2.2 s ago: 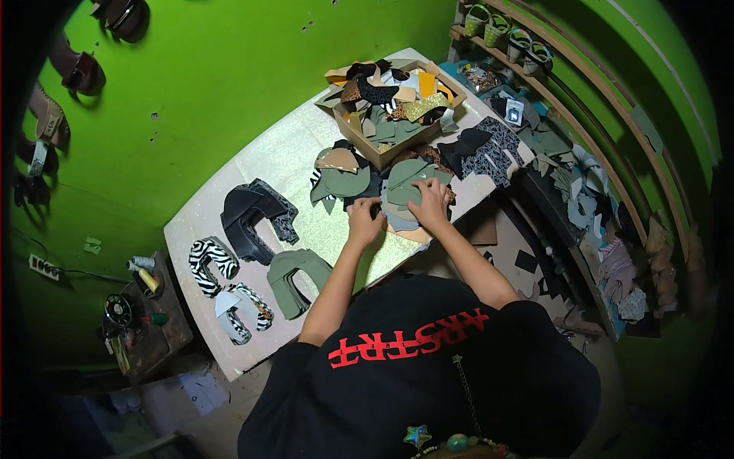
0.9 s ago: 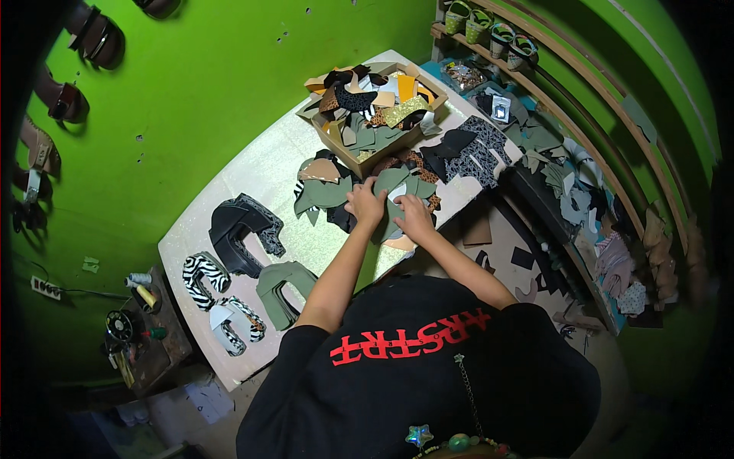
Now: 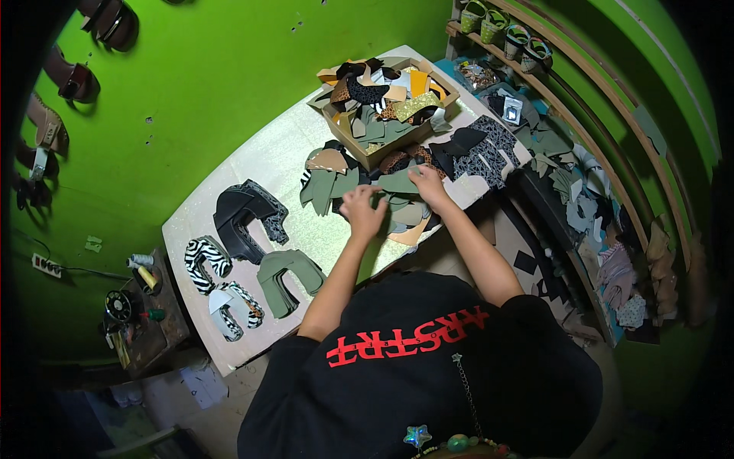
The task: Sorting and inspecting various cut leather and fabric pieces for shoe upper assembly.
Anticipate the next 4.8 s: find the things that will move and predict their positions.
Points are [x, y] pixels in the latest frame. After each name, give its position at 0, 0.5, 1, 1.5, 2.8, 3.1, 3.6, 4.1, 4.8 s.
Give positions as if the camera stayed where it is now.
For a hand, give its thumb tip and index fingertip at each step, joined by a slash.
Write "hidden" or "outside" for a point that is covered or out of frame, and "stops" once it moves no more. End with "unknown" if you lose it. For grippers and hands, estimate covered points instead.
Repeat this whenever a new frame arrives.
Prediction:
olive green U-shaped upper: [398, 181] [392, 177] [414, 162] [398, 174] [410, 157] [415, 160] [411, 169] [421, 171] [417, 186]
zebra print fabric piece: hidden [376, 185] [360, 184] [323, 186] hidden hidden hidden hidden hidden
olive green curved leather piece: hidden hidden hidden [395, 191] [312, 189] [313, 189] [313, 189] hidden hidden
olive green curved leather piece: hidden hidden hidden hidden [395, 192] [395, 192] [400, 192] [326, 174] [318, 187]
left hand: [385, 203]/[379, 192] [387, 194]/[372, 182] [349, 198]/[348, 193] [393, 198]/[378, 186] [300, 200]/[287, 203] [331, 210]/[313, 204] [386, 200]/[374, 191] [324, 186]/[314, 186] [343, 209]/[332, 205]
right hand: [409, 173]/[409, 175] [401, 177]/[397, 166] [428, 159]/[420, 155] [410, 159]/[404, 165] [420, 153]/[419, 144] [425, 158]/[424, 150] [423, 170]/[422, 163] [432, 170]/[431, 165] [431, 186]/[425, 183]

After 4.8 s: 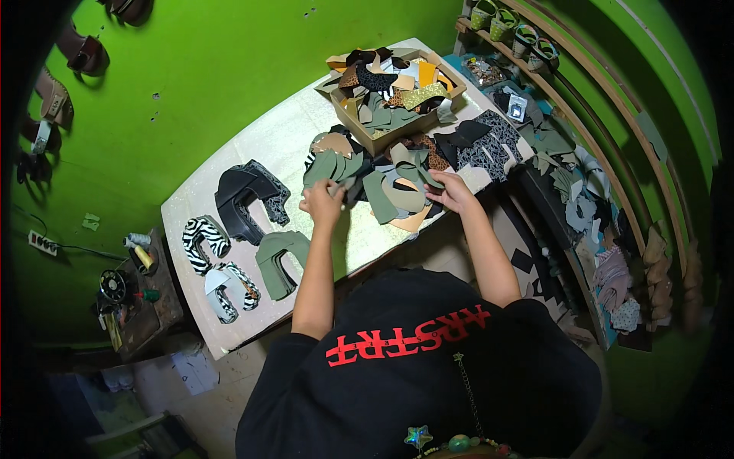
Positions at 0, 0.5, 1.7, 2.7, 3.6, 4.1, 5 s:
olive green U-shaped upper: [420, 174] [412, 177] [360, 196] [285, 241] [285, 247] [284, 246] [293, 244]
left hand: [345, 193]/[335, 189] [319, 170]/[314, 170] [342, 197]/[344, 195] [265, 237]/[269, 230] [269, 267]/[266, 264] [268, 265]/[264, 263] [286, 242]/[265, 232]
right hand: [434, 174]/[428, 172] [420, 181]/[415, 181] [374, 211]/[374, 177] [342, 171]/[340, 166] [300, 241]/[308, 238] [301, 241]/[311, 237] [331, 186]/[332, 165]

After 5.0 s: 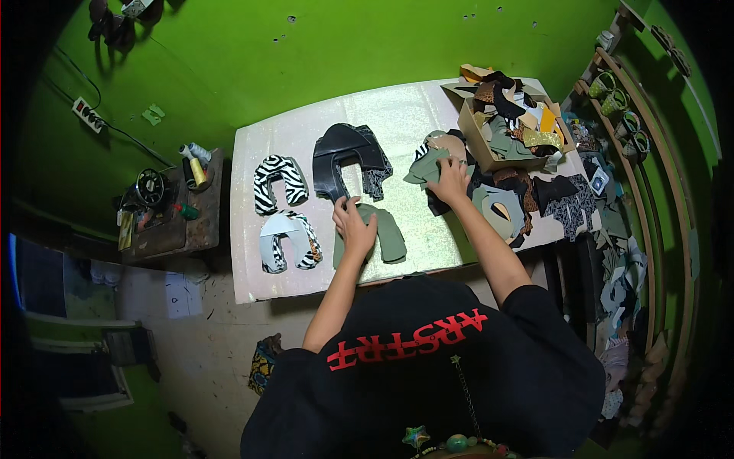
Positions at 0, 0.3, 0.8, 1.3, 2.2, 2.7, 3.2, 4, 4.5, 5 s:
olive green leather toe cap: [428, 165] [427, 165] [427, 166] [386, 200] [384, 202] [368, 211] [362, 212] stops
olive green U-shaped upper: [484, 203] [484, 203] [484, 203] [484, 203] [484, 203] [484, 203] [484, 203] [484, 203] [480, 199] [459, 213]
left hand: [373, 217]/[357, 199] [384, 208]/[376, 194] [378, 205]/[375, 197] [373, 202]/[377, 200] [368, 196]/[369, 192] [355, 211]/[352, 206] [350, 219]/[345, 217] [352, 219]/[349, 216] [405, 213]/[406, 210] [452, 214]/[452, 215]
right hand: [433, 183]/[441, 164] [437, 189]/[443, 174] [438, 180]/[439, 173] [387, 198]/[393, 202] [439, 176]/[448, 168] [380, 211]/[381, 208] [379, 212]/[381, 209] [386, 213]/[387, 209] [466, 216]/[480, 203] [455, 219]/[469, 207]

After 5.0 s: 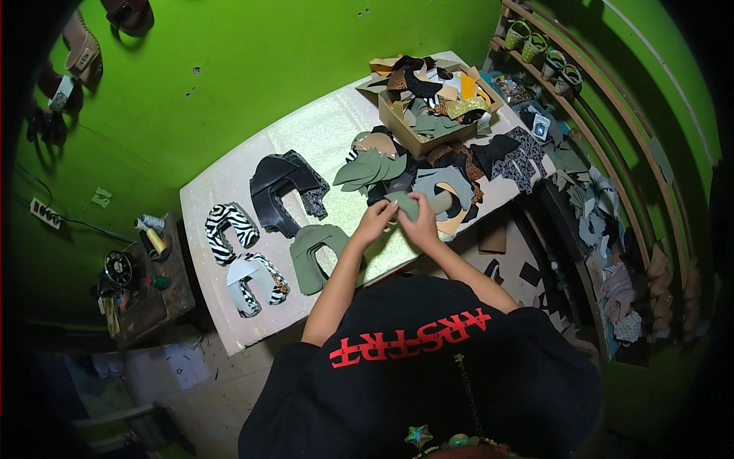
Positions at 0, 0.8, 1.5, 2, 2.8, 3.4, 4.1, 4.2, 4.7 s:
olive green U-shaped upper: [403, 205] [334, 229] [314, 243] stops
olive green leather toe cap: hidden hidden [355, 172] [355, 172] [342, 178] [310, 236] [313, 233] [317, 233] [311, 235]
left hand: [396, 209]/[397, 209] [322, 224]/[341, 215] [300, 259]/[296, 250] [300, 256]/[285, 248] [322, 252]/[315, 240] [303, 248]/[301, 246] [301, 245]/[302, 241] [301, 245]/[304, 241] [352, 196]/[351, 194]
right hand: [400, 212]/[411, 196] [360, 216]/[344, 212] [344, 239]/[348, 233] [346, 231]/[357, 220] [355, 175]/[353, 172] [321, 236]/[322, 226] [326, 233]/[331, 216] [336, 234]/[340, 220] [430, 151]/[432, 144]

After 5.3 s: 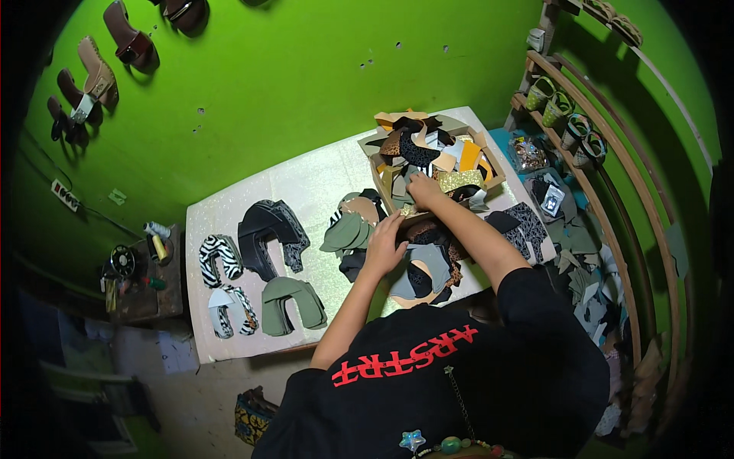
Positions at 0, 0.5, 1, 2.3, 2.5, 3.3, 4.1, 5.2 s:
bunch of olive green leather uppers: [406, 187] [416, 182] [410, 169] [394, 184] [388, 197] [411, 250] [415, 265] [414, 269]
left hand: [405, 244]/[402, 218] [397, 218]/[394, 210] [408, 175]/[394, 178] [390, 184]/[393, 167] [386, 193]/[384, 163] [353, 250]/[369, 256] [384, 249]/[396, 255] [385, 208]/[381, 201]
right hand: [417, 206]/[413, 191] [428, 163]/[428, 164] [422, 151]/[420, 153] [422, 174]/[425, 157] [426, 185]/[432, 174] [410, 235]/[418, 230] [428, 269]/[452, 249] [410, 204]/[415, 191]

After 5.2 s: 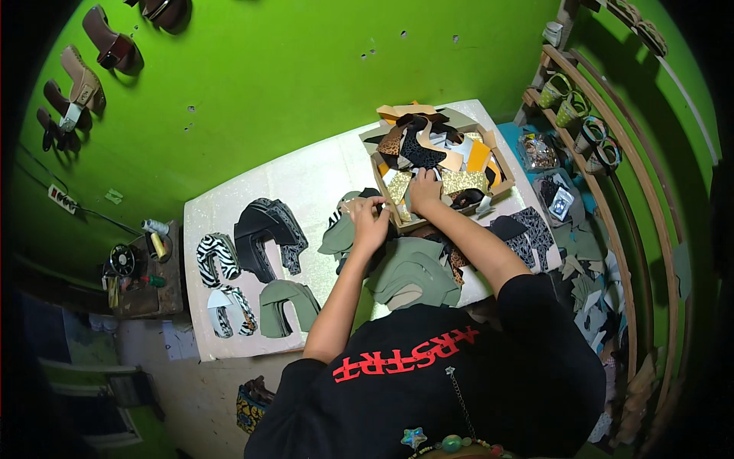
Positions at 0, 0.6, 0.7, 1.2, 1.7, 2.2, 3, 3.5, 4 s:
bunch of green and beige leather pieces: [416, 189] [433, 182] [434, 178] [414, 193] [408, 194] [383, 236] [408, 267] stops
gray-green leather cutout: hidden hidden hidden hidden hidden hidden [450, 152] [431, 194] [451, 232]
left hand: [387, 210]/[383, 202] [406, 184]/[395, 187] [418, 170]/[409, 174] [414, 184]/[408, 178] [392, 185]/[397, 170] [364, 219]/[382, 199] [382, 222]/[373, 214] [397, 171]/[402, 172] [384, 190]/[391, 187]
right hand: [414, 202]/[420, 188] [443, 170]/[444, 166] [444, 169]/[444, 163] [417, 207]/[415, 196] [429, 192]/[430, 179] [432, 169]/[425, 166] [461, 150]/[461, 146] [447, 177]/[441, 172] [449, 216]/[450, 207]

